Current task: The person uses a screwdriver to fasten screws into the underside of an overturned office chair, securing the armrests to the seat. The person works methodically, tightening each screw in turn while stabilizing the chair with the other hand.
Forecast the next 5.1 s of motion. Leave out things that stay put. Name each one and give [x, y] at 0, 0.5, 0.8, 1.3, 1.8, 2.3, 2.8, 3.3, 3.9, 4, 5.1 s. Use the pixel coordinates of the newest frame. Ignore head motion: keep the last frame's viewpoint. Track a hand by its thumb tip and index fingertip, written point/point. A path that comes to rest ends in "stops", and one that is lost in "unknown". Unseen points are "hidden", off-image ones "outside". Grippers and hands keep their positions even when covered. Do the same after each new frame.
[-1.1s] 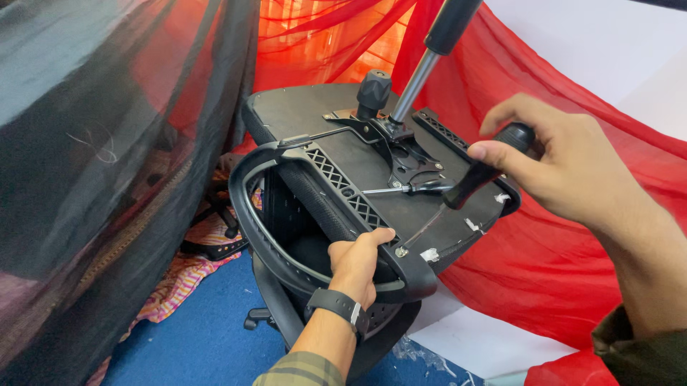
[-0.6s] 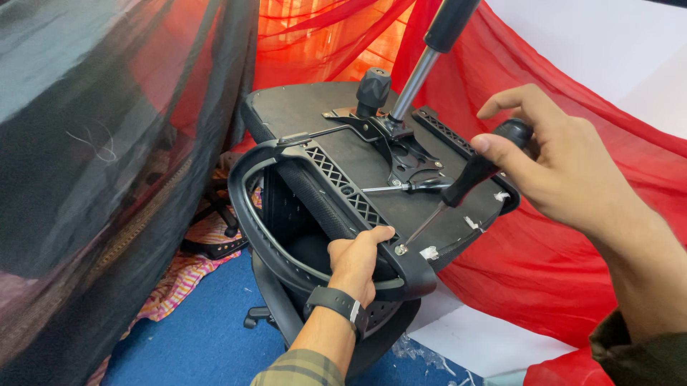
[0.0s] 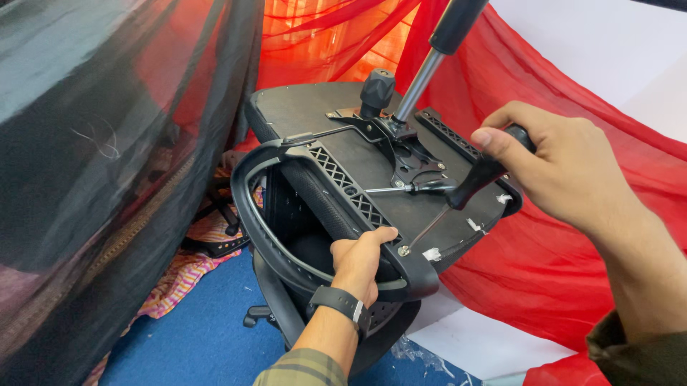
right hand: [494, 141]/[497, 142] [482, 157]/[498, 154] [491, 148]/[483, 129] [488, 146]/[472, 128] [505, 133]/[486, 133] [499, 133]/[497, 149] [489, 149]/[497, 148] [500, 156]/[511, 156] [502, 141]/[498, 143] [499, 145]/[489, 129] [496, 139]/[493, 137]

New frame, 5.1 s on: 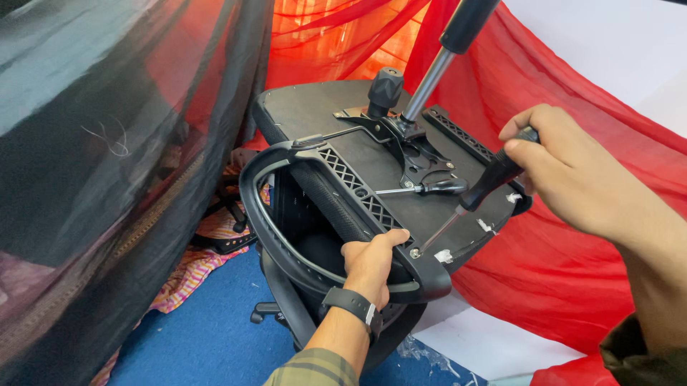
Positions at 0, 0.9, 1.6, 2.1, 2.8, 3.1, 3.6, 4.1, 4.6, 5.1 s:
right hand: [504, 139]/[501, 137] [483, 153]/[496, 151] [494, 140]/[495, 148] [497, 153]/[499, 148] [499, 143]/[490, 148] [490, 150]/[486, 128] [493, 150]/[482, 127] [502, 144]/[498, 129] [508, 156]/[490, 139] [504, 146]/[496, 142]

